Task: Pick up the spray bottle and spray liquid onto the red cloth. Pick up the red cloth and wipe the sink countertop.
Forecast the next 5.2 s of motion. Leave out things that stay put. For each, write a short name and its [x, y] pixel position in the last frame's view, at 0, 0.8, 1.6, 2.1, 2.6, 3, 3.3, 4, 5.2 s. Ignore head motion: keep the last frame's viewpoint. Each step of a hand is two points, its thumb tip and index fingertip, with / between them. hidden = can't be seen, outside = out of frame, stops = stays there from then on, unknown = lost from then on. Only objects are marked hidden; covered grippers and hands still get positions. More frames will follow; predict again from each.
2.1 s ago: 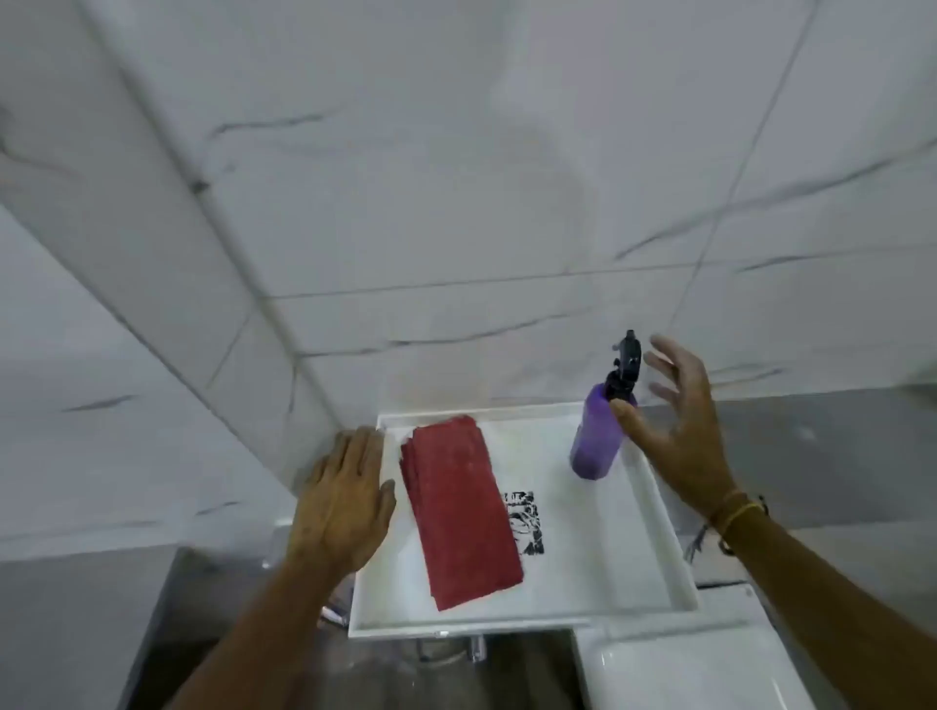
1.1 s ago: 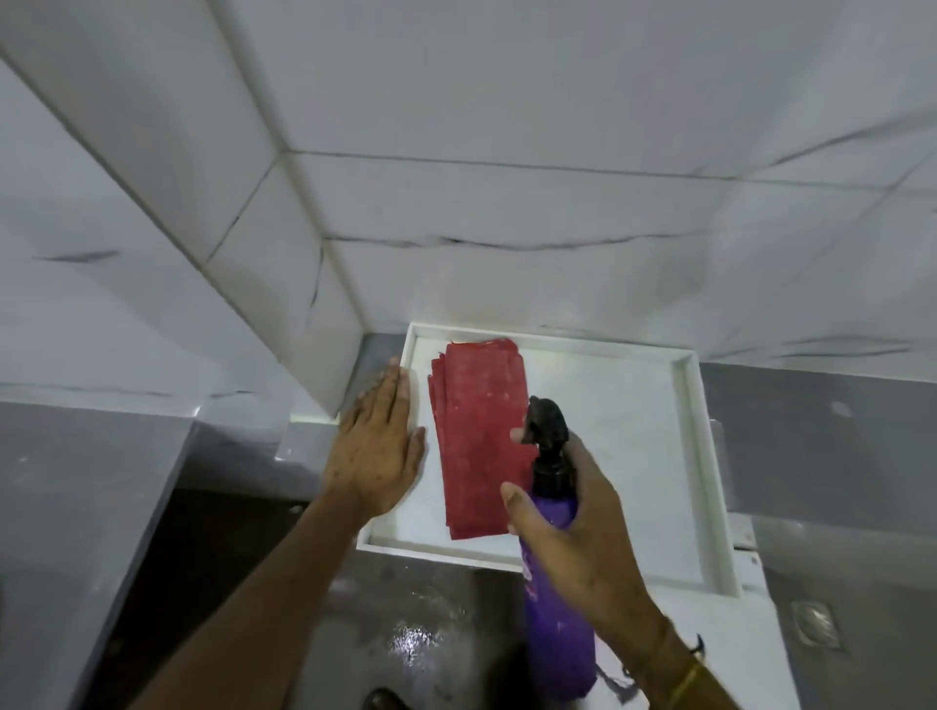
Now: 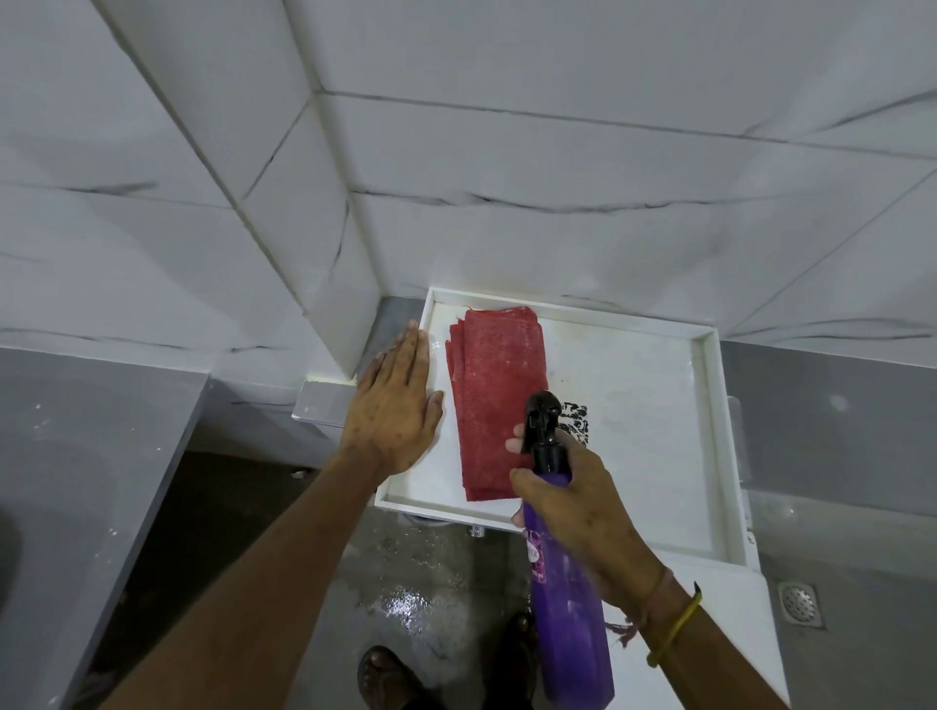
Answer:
purple spray bottle: [562, 556] [734, 344] [718, 344] [718, 344] [718, 344] hidden hidden hidden hidden
red folded cloth: [499, 401] [499, 401] [499, 401] [503, 407] [497, 397] [171, 489] [65, 463] [125, 398] [135, 430]
left hand: [441, 388]/[420, 329] [442, 388]/[418, 330] [444, 391]/[421, 330] [444, 386]/[421, 327] [333, 460]/[323, 397] outside outside outside outside
right hand: [508, 469]/[509, 437] [720, 300]/[788, 248] [759, 419]/[811, 400] [502, 356]/[548, 361] [513, 380]/[502, 347] [143, 433]/[114, 430] [11, 403]/[11, 405] [12, 441]/[71, 384] [65, 472]/[62, 426]

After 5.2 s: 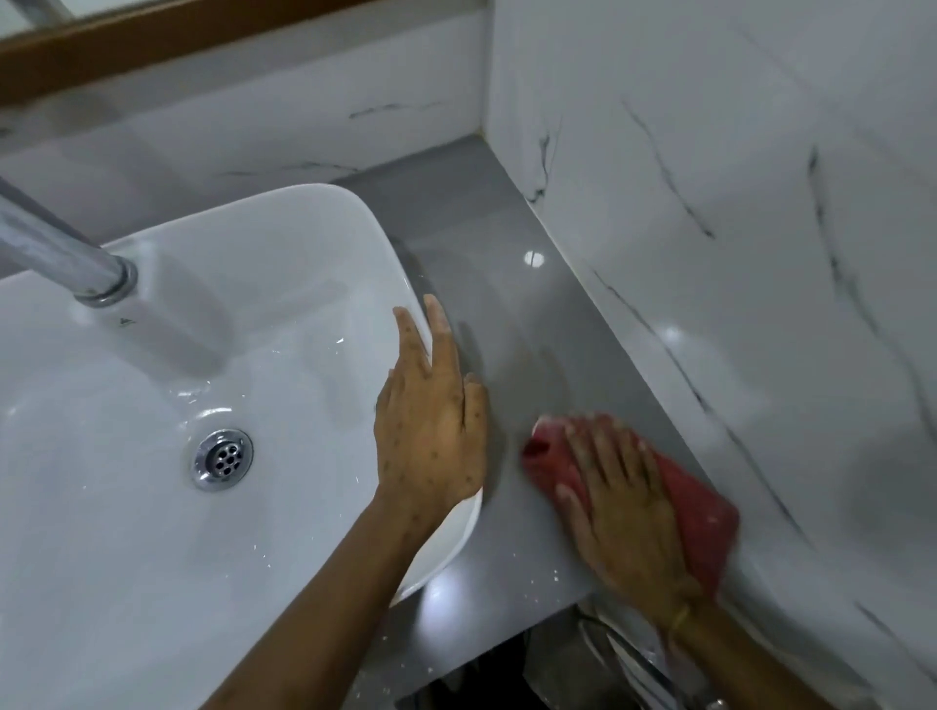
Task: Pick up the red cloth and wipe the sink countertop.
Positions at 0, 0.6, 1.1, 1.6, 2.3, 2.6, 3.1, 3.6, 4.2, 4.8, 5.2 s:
red folded cloth: [632, 501] [617, 514] [475, 602] [433, 628] outside outside outside outside outside outside outside
left hand: [479, 371]/[434, 295] [472, 372]/[426, 297] outside/[417, 684] [482, 682]/[410, 632] outside outside outside outside outside outside outside
right hand: [563, 481]/[581, 425] [571, 518]/[602, 465] [404, 675]/[452, 587] [507, 601]/[489, 556] [319, 621]/[343, 531] outside/[35, 649] outside outside outside outside outside

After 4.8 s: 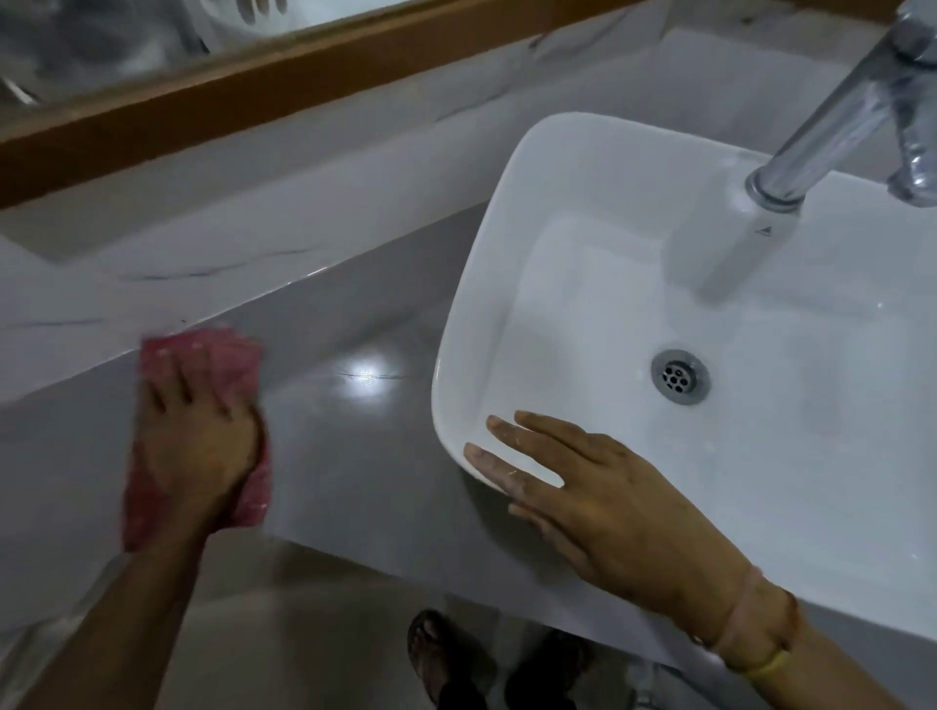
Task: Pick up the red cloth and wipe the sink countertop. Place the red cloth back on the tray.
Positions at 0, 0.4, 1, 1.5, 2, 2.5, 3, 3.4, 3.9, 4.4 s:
red folded cloth: [198, 436] [175, 428] [362, 423] [364, 402] [368, 443] [386, 518] outside outside outside outside
left hand: [235, 392]/[201, 364] [209, 390]/[170, 355] [412, 402]/[397, 352] [417, 380]/[401, 329] [360, 388]/[318, 397] [376, 514]/[388, 489] outside outside outside outside
right hand: [517, 497]/[478, 439] [517, 497]/[475, 440] [521, 505]/[479, 447] [517, 503]/[478, 440] [438, 595]/[442, 565] [369, 629]/[361, 569] outside outside outside outside

